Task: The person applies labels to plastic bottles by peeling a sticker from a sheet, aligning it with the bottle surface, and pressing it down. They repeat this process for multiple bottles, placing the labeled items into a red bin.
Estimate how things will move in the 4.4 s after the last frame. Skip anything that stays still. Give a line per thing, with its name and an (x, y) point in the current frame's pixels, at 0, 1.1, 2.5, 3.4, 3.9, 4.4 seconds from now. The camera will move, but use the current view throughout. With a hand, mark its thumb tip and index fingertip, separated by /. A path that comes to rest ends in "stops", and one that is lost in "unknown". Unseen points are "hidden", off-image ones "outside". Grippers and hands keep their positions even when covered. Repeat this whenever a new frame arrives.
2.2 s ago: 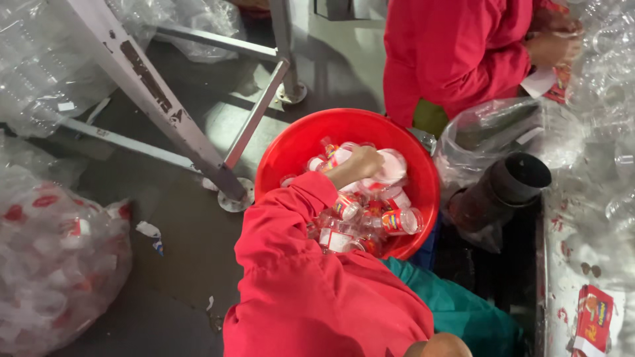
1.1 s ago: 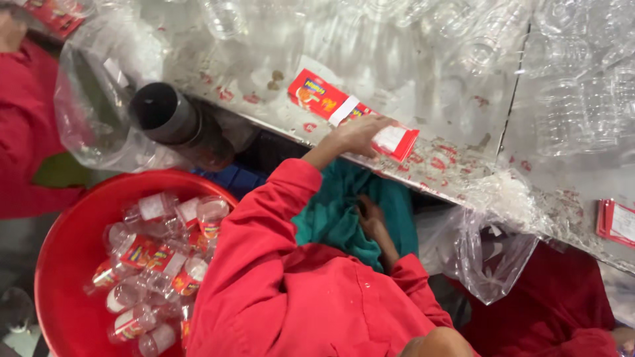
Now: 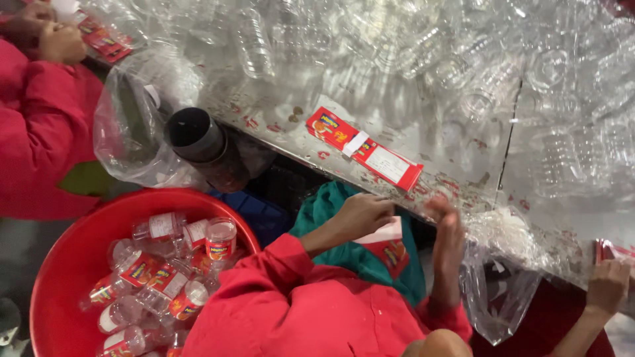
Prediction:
red sticker label: (385, 241) (396, 217) (398, 239) (405, 227) (397, 239) (403, 237)
left hand: (398, 228)/(394, 222) (377, 204)/(382, 202) (392, 235)/(393, 234) (390, 230)/(391, 228) (392, 232)/(399, 228) (381, 217)/(387, 215)
right hand: (444, 215)/(433, 204) (437, 236)/(441, 228) (400, 240)/(406, 234) (397, 237)/(404, 221) (416, 236)/(411, 230) (482, 273)/(486, 260)

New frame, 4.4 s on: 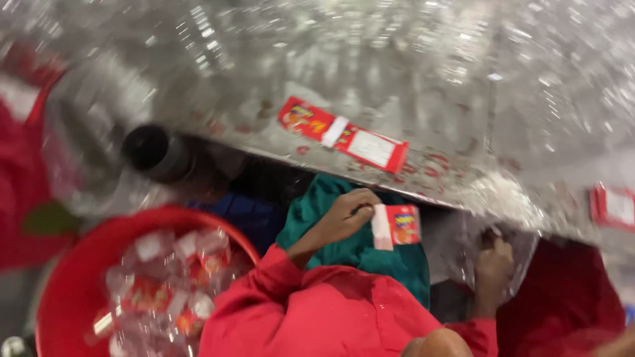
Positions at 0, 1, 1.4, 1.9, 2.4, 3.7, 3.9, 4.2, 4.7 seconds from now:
clear plastic jar: (203, 45) (257, 36) (342, 188) (371, 227) (380, 233) (314, 91) (322, 62) stops
red sticker label: (397, 226) (403, 219) (441, 230) (386, 251) (376, 242) (320, 98) (315, 74) stops
red sticker label: hidden hidden hidden hidden hidden (360, 131) (360, 131) (360, 131) (345, 127)
left hand: (372, 210)/(377, 206) (267, 66)/(265, 72) (323, 204)/(317, 188) (351, 252)/(345, 248) (351, 247)/(346, 224) (242, 105)/(234, 110) (269, 97)/(252, 78) (387, 169)/(404, 133) (375, 155)/(378, 150)
right hand: (487, 242)/(488, 228) (419, 219)/(418, 217) (458, 223)/(458, 222) (389, 257)/(392, 251) (383, 245)/(388, 224) (400, 224)/(405, 215) (398, 224)/(401, 216) (392, 223)/(393, 216) (388, 198)/(389, 190)

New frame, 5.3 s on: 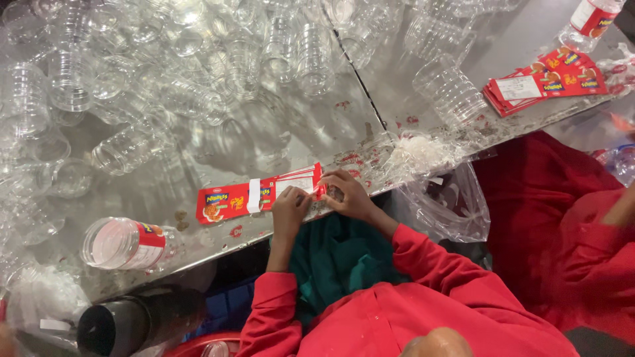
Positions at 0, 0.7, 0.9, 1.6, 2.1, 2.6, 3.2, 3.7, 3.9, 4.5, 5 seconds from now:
red sticker label: (268, 192) (340, 251) (336, 251) (337, 244) (339, 243) (334, 248) (337, 247) (332, 243) (334, 246) (346, 234) (362, 255)
left hand: (308, 196)/(302, 195) (340, 246)/(339, 242) (338, 249)/(336, 250) (327, 242)/(327, 238) (334, 244)/(335, 237) (331, 243)/(331, 239) (331, 243)/(331, 237) (329, 244)/(330, 238) (325, 242)/(325, 239) (337, 247)/(352, 241) (341, 249)/(346, 229)
right hand: (325, 196)/(323, 182) (344, 215)/(339, 210) (342, 243)/(338, 236) (356, 233)/(353, 224) (361, 221)/(359, 224) (338, 242)/(336, 238) (357, 224)/(354, 225) (348, 240)/(344, 234) (355, 240)/(346, 220) (365, 256)/(356, 248) (366, 256)/(353, 244)

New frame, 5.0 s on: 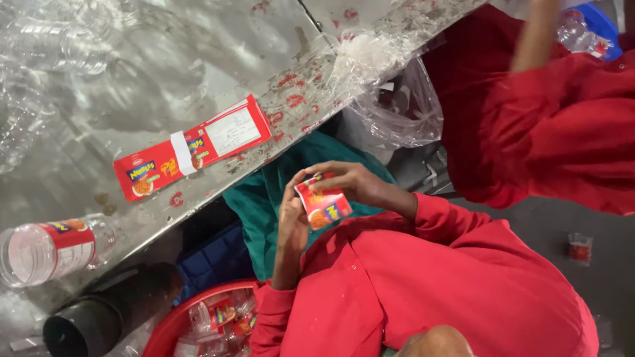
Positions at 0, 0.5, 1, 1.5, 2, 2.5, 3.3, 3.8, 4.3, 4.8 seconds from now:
red sticker label: (322, 201) (391, 108) hidden hidden hidden hidden hidden hidden hidden hidden
red sticker label: (192, 148) (192, 148) (192, 148) (201, 141) (309, 213) (285, 190) (278, 192) (203, 233) (261, 195) (272, 186)
left hand: (301, 197)/(303, 174) (303, 185)/(293, 166) (278, 138)/(263, 88) (248, 115)/(245, 109) (317, 185)/(317, 174) (302, 182)/(300, 176) (290, 183)/(287, 175) (165, 239)/(145, 238) (307, 182)/(302, 179) (300, 182)/(301, 174)
right hand: (330, 197)/(313, 189) (405, 120)/(397, 112) (408, 111)/(404, 97) (320, 143)/(312, 131) (312, 136)/(302, 127) (309, 177)/(303, 171) (327, 125)/(326, 125) (304, 201)/(302, 195) (310, 174)/(309, 167) (310, 166)/(311, 162)

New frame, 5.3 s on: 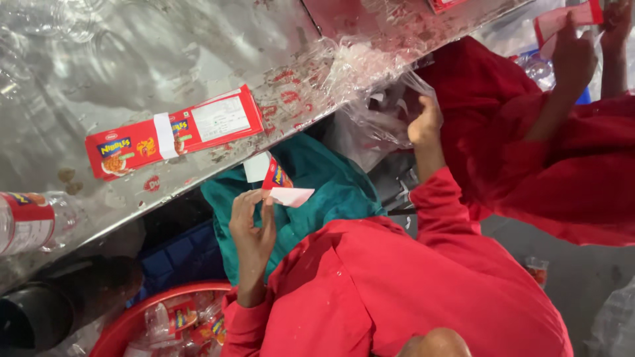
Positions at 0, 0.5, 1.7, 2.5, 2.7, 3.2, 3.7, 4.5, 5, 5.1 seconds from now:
red sticker label: (278, 180) (295, 210) (320, 175) (312, 206) (318, 214) (292, 223) (288, 224) (234, 191) (237, 204) (236, 206)
clear plastic jar: hidden hidden hidden (268, 228) (267, 229) (270, 227) (278, 225) (231, 188) (228, 207) (227, 209)
left hand: (269, 198)/(267, 192) (270, 192)/(280, 193) (70, 109)/outside (263, 239)/(255, 240) (264, 243)/(255, 241) (271, 245)/(255, 239) (267, 236)/(254, 234) (222, 208)/(220, 215) (217, 214)/(221, 215) (217, 220)/(215, 217)
right hand: (417, 93)/(415, 85) (306, 207)/(290, 179) (331, 160)/(331, 155) (299, 201)/(299, 194) (302, 202)/(300, 197) (294, 212)/(297, 201) (300, 200)/(299, 190) (257, 217)/(249, 210) (251, 215)/(250, 211) (252, 205)/(252, 196)

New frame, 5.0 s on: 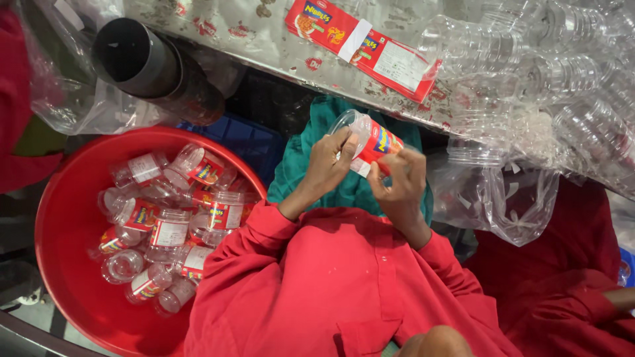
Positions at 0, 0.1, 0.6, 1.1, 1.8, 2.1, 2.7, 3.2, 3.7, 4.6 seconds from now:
clear plastic jar: (367, 143) (365, 143) (145, 175) hidden hidden hidden hidden hidden hidden hidden
red sticker label: (362, 47) (362, 47) (362, 47) (362, 47) (362, 47) (362, 47) (371, 44) (375, 45) (503, 186) (418, 172)
clear plastic jar: (478, 123) (478, 123) (488, 110) hidden hidden hidden hidden hidden hidden hidden
clear plastic jar: (468, 48) (468, 48) (468, 48) (463, 6) (510, 6) (508, 14) stops
left hand: (354, 140)/(350, 143) (350, 144)/(347, 140) (199, 157)/(175, 147) (379, 61)/outside (397, 104)/(433, 59) (386, 100)/(415, 73) (400, 86)/(407, 66) (397, 87)/(399, 81) (471, 191)/(479, 186) (399, 153)/(404, 148)
right hand: (376, 164)/(385, 161) (384, 158)/(399, 152) (464, 141)/(486, 120) (466, 57)/(491, 28) (471, 50)/(499, 19) (464, 64)/(473, 45) (428, 87)/(432, 76) (420, 98)/(431, 83) (430, 94)/(435, 85) (409, 157)/(411, 148)

